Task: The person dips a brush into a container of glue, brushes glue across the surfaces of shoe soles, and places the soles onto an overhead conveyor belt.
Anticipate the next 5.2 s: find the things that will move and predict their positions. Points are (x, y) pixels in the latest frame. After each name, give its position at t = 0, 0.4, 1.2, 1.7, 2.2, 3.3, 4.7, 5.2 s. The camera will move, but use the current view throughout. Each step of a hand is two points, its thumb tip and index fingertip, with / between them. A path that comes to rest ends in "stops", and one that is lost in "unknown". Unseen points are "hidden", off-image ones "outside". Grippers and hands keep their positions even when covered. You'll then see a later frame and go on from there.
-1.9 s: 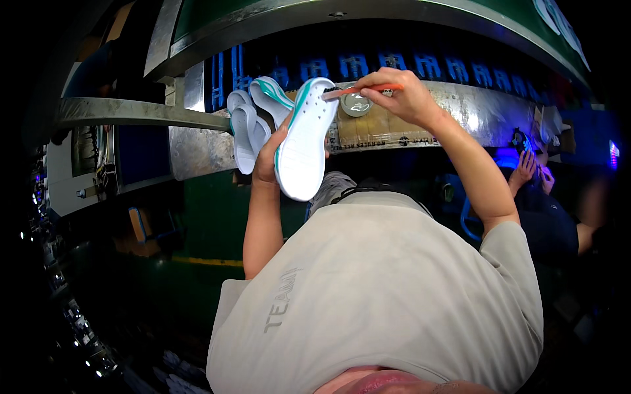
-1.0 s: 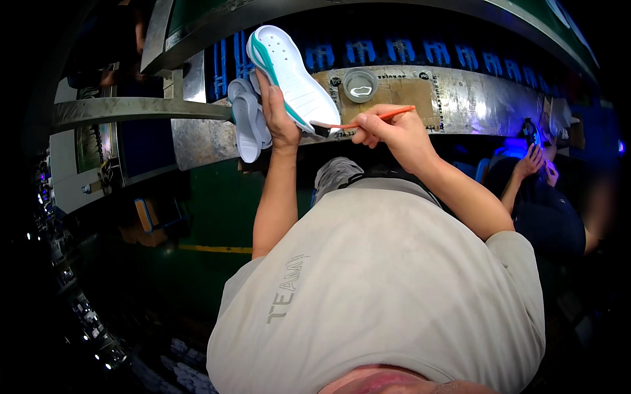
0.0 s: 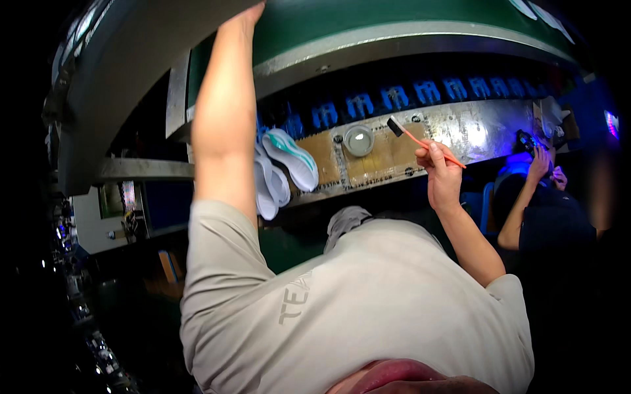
orange-handled brush: (426, 144) (412, 150) (375, 131) (354, 142) (357, 131) (352, 165) (385, 139) (369, 134)
white and teal shoe sole: (264, 190) (264, 190) (262, 192) (304, 195) (311, 197) (296, 152) hidden hidden
left hand: outside (247, 120)/(239, 117) (258, 191)/(260, 183) (283, 183)/(316, 176) (295, 182)/(328, 181) (292, 161)/(290, 137) (302, 152)/(290, 167) (294, 168)/(290, 168)
right hand: (434, 146)/(425, 141) (414, 148)/(408, 147) (373, 132)/(375, 129) (356, 145)/(349, 139) (358, 137)/(353, 132) (354, 156)/(347, 168) (380, 138)/(380, 137) (367, 135)/(369, 135)

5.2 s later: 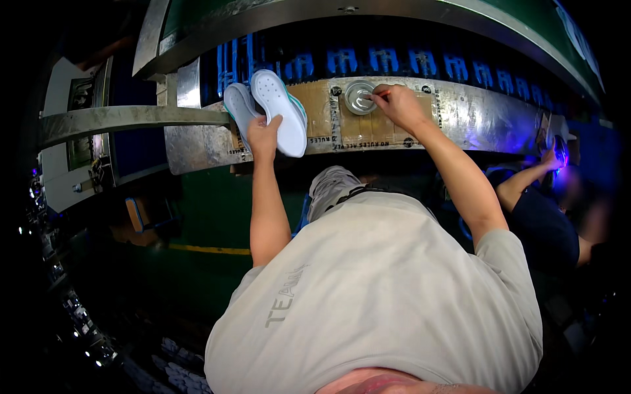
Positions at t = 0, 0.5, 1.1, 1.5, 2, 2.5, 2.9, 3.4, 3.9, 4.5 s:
orange-handled brush: (378, 96) (386, 99) (353, 118) (361, 134) (364, 121) (375, 112) (390, 113) (456, 122) (419, 121) (376, 92)
white and teal shoe sole: (280, 112) (280, 126) (275, 102) (280, 88) (308, 134) (308, 162) (321, 146) outside hidden hidden
left hand: (280, 119)/(275, 118) (262, 137)/(287, 115) (279, 136)/(284, 93) (291, 124)/(284, 83) (278, 128)/(324, 124) (281, 138)/(327, 149) (294, 131)/(334, 138) outside (303, 80)/(300, 90) (289, 112)/(279, 116)
right hand: (375, 96)/(376, 96) (385, 100)/(382, 98) (356, 124)/(351, 115) (363, 132)/(353, 138) (364, 126)/(356, 118) (377, 122)/(367, 114) (391, 116)/(386, 114) (463, 125)/(455, 118) (423, 121)/(415, 118) (369, 94)/(372, 92)

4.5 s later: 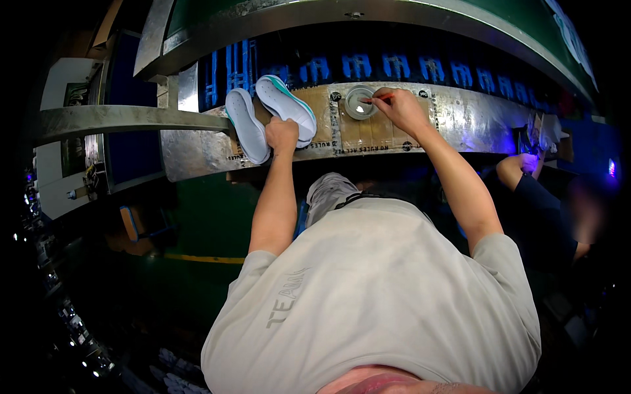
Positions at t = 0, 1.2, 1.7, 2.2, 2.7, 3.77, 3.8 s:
orange-handled brush: (379, 98) (380, 105) (337, 110) (353, 139) (368, 116) (385, 109) (389, 106)
white and teal shoe sole: (287, 110) (287, 144) (294, 127) (281, 99) (316, 123) (324, 145) (325, 144)
left hand: (290, 119)/(280, 124) (270, 150)/(293, 130) (287, 148)/(310, 118) (283, 126)/(296, 94) (286, 118)/(329, 114) (302, 135)/(332, 139) (303, 136)/(333, 139)
right hand: (372, 100)/(375, 98) (379, 106)/(378, 104) (341, 118)/(335, 110) (350, 140)/(347, 144) (373, 106)/(364, 105) (386, 112)/(381, 110) (387, 111)/(382, 110)

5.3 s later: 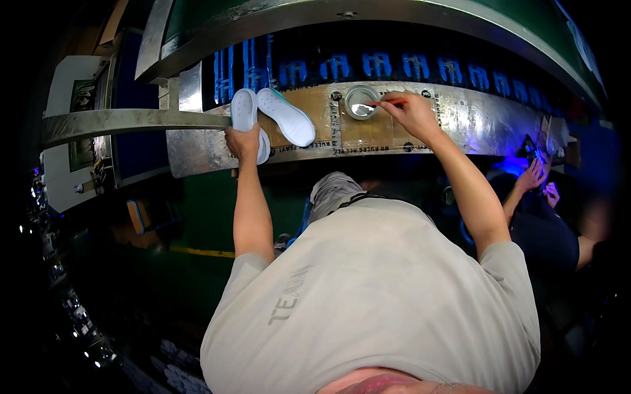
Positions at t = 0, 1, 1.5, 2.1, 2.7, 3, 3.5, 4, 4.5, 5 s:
orange-handled brush: (385, 102) (369, 99) (364, 97) (362, 167) (366, 141) (358, 150) (359, 107) (429, 117) (395, 118) (371, 101)
white and teal shoe sole: (245, 120) (297, 151) (298, 167) (265, 116) (278, 107) (279, 105) (301, 108) hidden hidden hidden
left hand: (258, 125)/(234, 130) (264, 156)/(307, 133) (265, 162)/(319, 155) (252, 138)/(278, 97) (263, 137)/(286, 89) (270, 137)/(282, 87) (292, 128)/(291, 92) unknown
right hand: (383, 104)/(384, 101) (371, 100)/(364, 93) (366, 103)/(359, 94) (360, 172)/(359, 168) (365, 143)/(362, 139) (352, 148)/(346, 152) (369, 98)/(352, 106) (441, 119)/(427, 112) (399, 118)/(396, 117) (366, 105)/(370, 103)

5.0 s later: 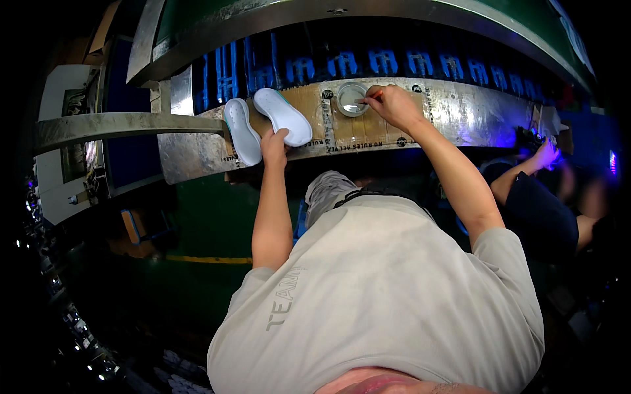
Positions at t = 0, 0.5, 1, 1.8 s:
orange-handled brush: (371, 98) (372, 98) (332, 100) (340, 112)
white and teal shoe sole: (284, 116) (283, 127) (279, 120) (277, 105)
left hand: (289, 131)/(286, 128) (271, 139)/(292, 123) (287, 156)/(291, 107) (304, 144)/(291, 97)
right hand: (366, 102)/(370, 100) (372, 100)/(375, 98) (337, 107)/(329, 98) (344, 105)/(331, 114)

